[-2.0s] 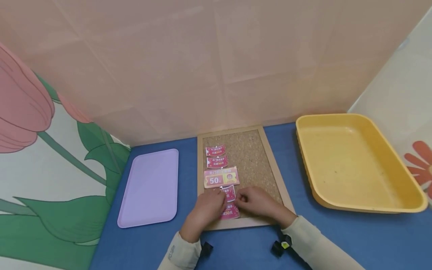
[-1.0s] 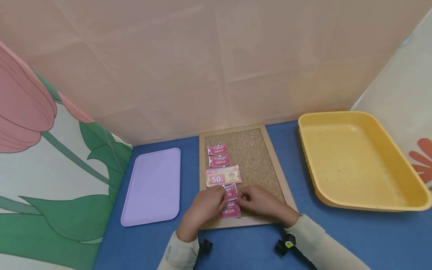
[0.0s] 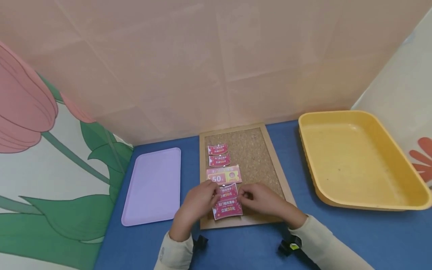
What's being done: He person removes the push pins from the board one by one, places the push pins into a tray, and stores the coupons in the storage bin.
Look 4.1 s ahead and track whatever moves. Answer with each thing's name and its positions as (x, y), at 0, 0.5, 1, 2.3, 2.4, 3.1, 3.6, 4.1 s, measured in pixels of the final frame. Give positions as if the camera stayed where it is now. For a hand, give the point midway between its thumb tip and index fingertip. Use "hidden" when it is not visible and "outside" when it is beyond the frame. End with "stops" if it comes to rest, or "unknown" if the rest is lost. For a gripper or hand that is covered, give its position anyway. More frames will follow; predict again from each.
pink coupon: (227, 208) (251, 175) (298, 142) (327, 143) (327, 143) (319, 160) stops
small silver push pin: (220, 196) (194, 181) (172, 175) (154, 181) (155, 180) (163, 189) stops
left hand: (228, 196) (202, 182) (179, 176) (160, 180) (160, 181) (160, 181) (160, 176) (172, 170)
right hand: (246, 201) (273, 171) (326, 145) (354, 147) (354, 147) (352, 148) (344, 144) (317, 143)

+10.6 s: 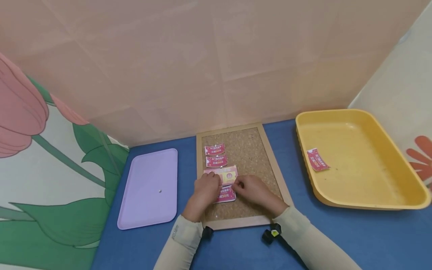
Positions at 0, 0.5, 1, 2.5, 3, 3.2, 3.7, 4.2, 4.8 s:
pink coupon: (225, 195) (225, 195) (225, 196) (227, 198) (228, 198) (228, 197) (234, 187) (265, 152) (305, 138)
small silver push pin: hidden hidden hidden (223, 188) (223, 188) (222, 188) (216, 184) (189, 179) (162, 180)
left hand: (227, 186) (226, 185) (226, 184) (230, 191) (230, 192) (229, 191) (223, 184) (198, 179) (169, 181)

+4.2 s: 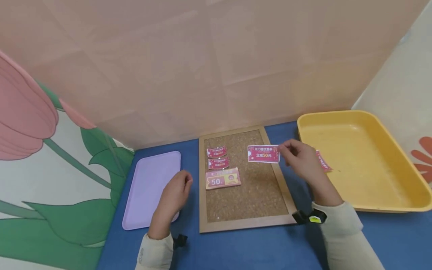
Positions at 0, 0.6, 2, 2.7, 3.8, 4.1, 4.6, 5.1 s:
pink coupon: (263, 154) (303, 139) (324, 160) stops
small silver push pin: (191, 180) (165, 182) (159, 193) hidden hidden hidden hidden hidden
left hand: (199, 181) (171, 182) (163, 192) (180, 179) (224, 167) (228, 167) stops
right hand: (287, 149) (331, 137) (358, 139) (325, 135) (248, 155) (244, 158) (241, 160) (242, 162)

